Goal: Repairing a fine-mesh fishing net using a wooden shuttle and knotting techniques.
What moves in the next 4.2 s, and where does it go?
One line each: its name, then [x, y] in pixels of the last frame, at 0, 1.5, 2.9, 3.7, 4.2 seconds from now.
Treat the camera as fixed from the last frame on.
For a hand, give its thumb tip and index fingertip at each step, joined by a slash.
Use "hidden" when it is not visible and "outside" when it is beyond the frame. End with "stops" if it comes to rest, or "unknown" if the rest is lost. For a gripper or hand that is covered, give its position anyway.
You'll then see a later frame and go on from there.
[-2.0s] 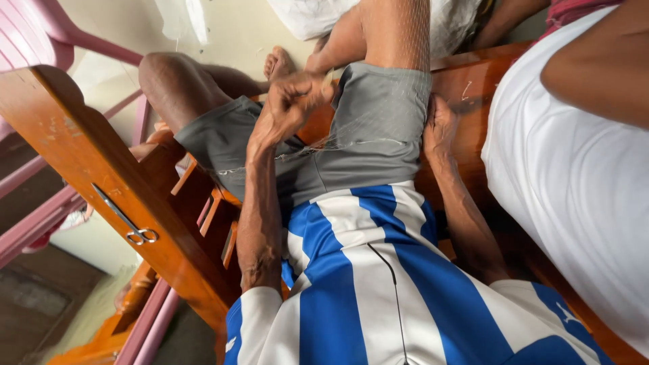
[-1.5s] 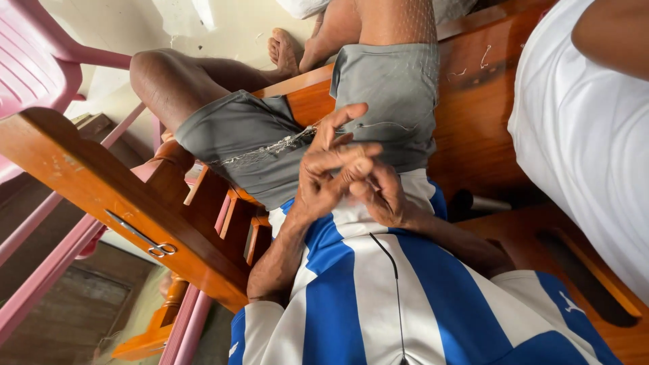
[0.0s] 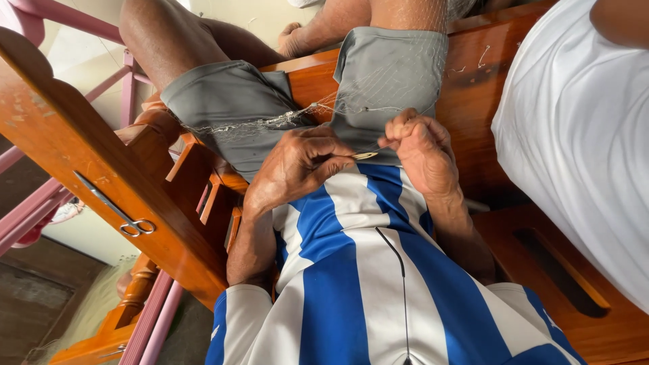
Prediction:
wooden netting shuttle: [362, 155] [338, 128] [304, 147] [276, 126] [259, 127]
fine-mesh fishing net: [309, 112] [343, 108] [312, 110] [325, 107] [320, 108]
left hand: [353, 156]/[359, 152] [329, 153]/[342, 140] [320, 152]/[316, 147] [293, 128]/[287, 134] [277, 128]/[270, 136]
right hand: [417, 129]/[405, 140] [315, 196]/[308, 180] [403, 122]/[408, 117] [414, 109]/[418, 109] [407, 115]/[412, 113]

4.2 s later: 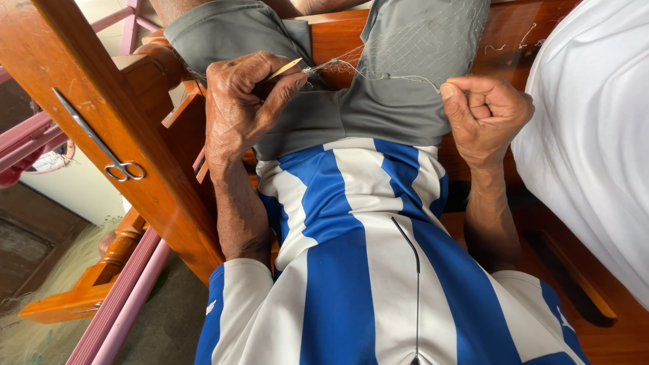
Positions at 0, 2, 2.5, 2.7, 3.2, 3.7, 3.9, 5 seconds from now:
wooden netting shuttle: [284, 69] hidden hidden hidden [469, 50] [464, 145] [472, 194] [450, 45]
fine-mesh fishing net: [350, 64] [367, 67] [361, 68] [365, 67] [318, 74] [345, 75] [346, 74] [333, 69]
right hand: [447, 82]/[451, 81] [391, 92]/[389, 109] [392, 94]/[388, 110] [391, 94]/[388, 111] [394, 105]/[395, 108] [413, 91]/[418, 98] [436, 69]/[429, 74] [452, 70]/[454, 80]

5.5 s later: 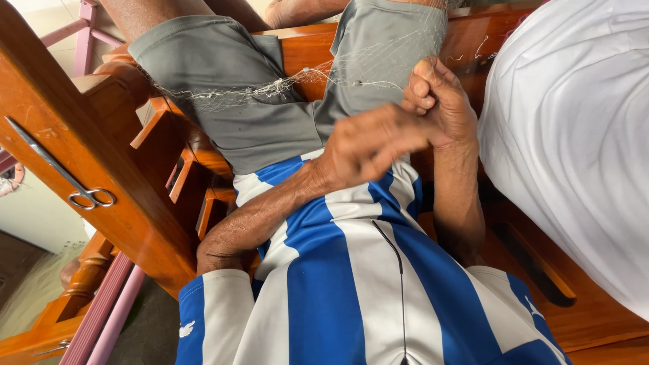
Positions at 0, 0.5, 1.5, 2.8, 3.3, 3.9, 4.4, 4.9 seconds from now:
wooden netting shuttle: [416, 50] [416, 48] [399, 92] [356, 61] [340, 98] [326, 131] [361, 152] [374, 158]
fine-mesh fishing net: [319, 73] [309, 72] [313, 72] [305, 70] [299, 71] [318, 72] [322, 69] [323, 68]
left hand: [401, 148]/[405, 135] [409, 65]/[413, 55] [411, 98]/[433, 65] [398, 67]/[396, 78] [380, 69]/[377, 30] [377, 150]/[390, 145] [394, 177]/[404, 184] [403, 192]/[409, 200]
right hand: [422, 67]/[428, 81] [425, 72]/[431, 81] [416, 81]/[415, 90] [415, 85]/[413, 77] [411, 54]/[410, 69] [419, 45]/[424, 58] [432, 52]/[440, 64] [426, 48]/[430, 55]

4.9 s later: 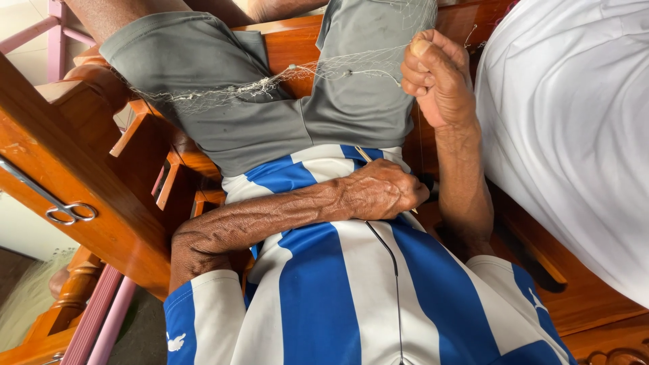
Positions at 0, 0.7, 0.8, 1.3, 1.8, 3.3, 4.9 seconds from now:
wooden netting shuttle: [366, 157] hidden hidden hidden hidden [408, 30] outside
fine-mesh fishing net: [309, 69] [312, 72] [311, 74] [277, 83] [337, 68] [285, 75] [310, 77]
left hand: [397, 191]/[403, 198] [425, 189]/[440, 184] [408, 145]/[417, 103] [358, 21]/[368, 25] [346, 42]/outside [393, 23]/[404, 9] outside/[324, 3]
right hand: [415, 45]/[420, 53] [423, 86]/[404, 74] [436, 76]/[406, 83] [445, 33]/[423, 75] [452, 39]/[418, 61] [432, 23]/[408, 15] [429, 48]/[428, 37]

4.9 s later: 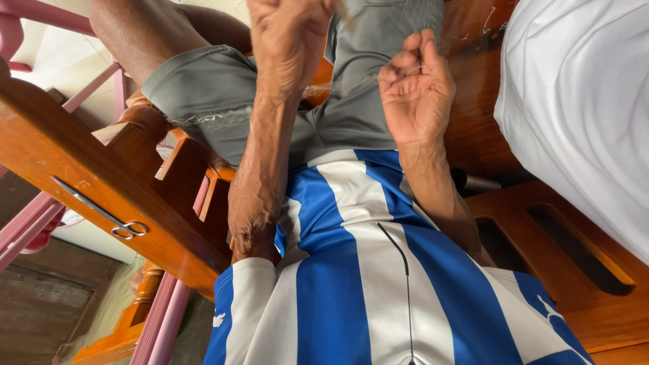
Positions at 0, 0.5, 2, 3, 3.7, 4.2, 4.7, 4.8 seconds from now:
wooden netting shuttle: [343, 12] [323, 86] hidden [262, 213] [347, 199] [344, 109] [370, 120] [372, 118]
fine-mesh fishing net: [314, 90] [341, 97] [318, 104] [315, 96] [316, 110] [295, 112] stops
left hand: [329, 10]/[302, 28] [335, 89]/[329, 86] [287, 188]/[266, 205] [283, 179]/[270, 218] [364, 206]/[342, 206] [340, 121]/[354, 96] [378, 104]/[382, 100] [378, 97]/[383, 95]
right hand: [430, 44]/[427, 33] [432, 60]/[417, 57] [409, 51]/[392, 58] [397, 50]/[399, 64] [404, 77]/[384, 62] [390, 74]/[387, 65] [390, 78]/[388, 67] [391, 77]/[393, 67]

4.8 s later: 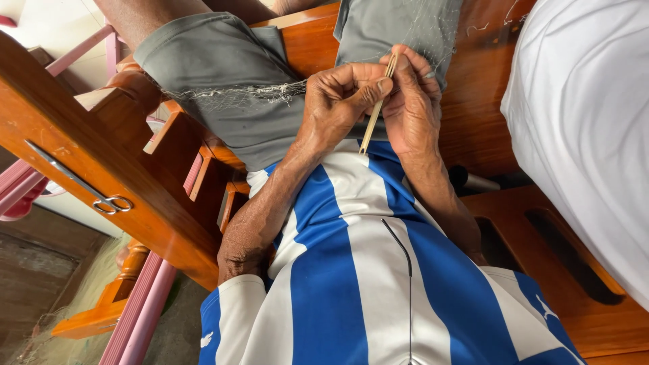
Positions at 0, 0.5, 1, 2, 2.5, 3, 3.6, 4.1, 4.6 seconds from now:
wooden netting shuttle: [378, 103] [377, 101] [391, 67] [246, 125] [170, 155] [72, 216] [187, 82] [379, 32] [377, 24]
fine-mesh fishing net: [297, 87] [298, 85] [298, 86] [318, 83] [322, 79] [312, 78] [298, 53] [271, 74] [277, 73]
left hand: [387, 81]/[392, 80] [387, 77]/[393, 75] [396, 52]/[383, 32] [198, 69]/[188, 64] [26, 152]/[28, 147] [103, 212]/[95, 201] [199, 103]/[192, 101] [355, 51]/[362, 43] [366, 40]/[365, 38]
right hand: [402, 62]/[404, 52] [402, 62]/[403, 51] [405, 65]/[401, 55] [402, 66]/[400, 56] [424, 60]/[414, 43] [411, 83]/[405, 57] [363, 48]/[336, 31] [358, 56]/[333, 50] [357, 57]/[334, 48]

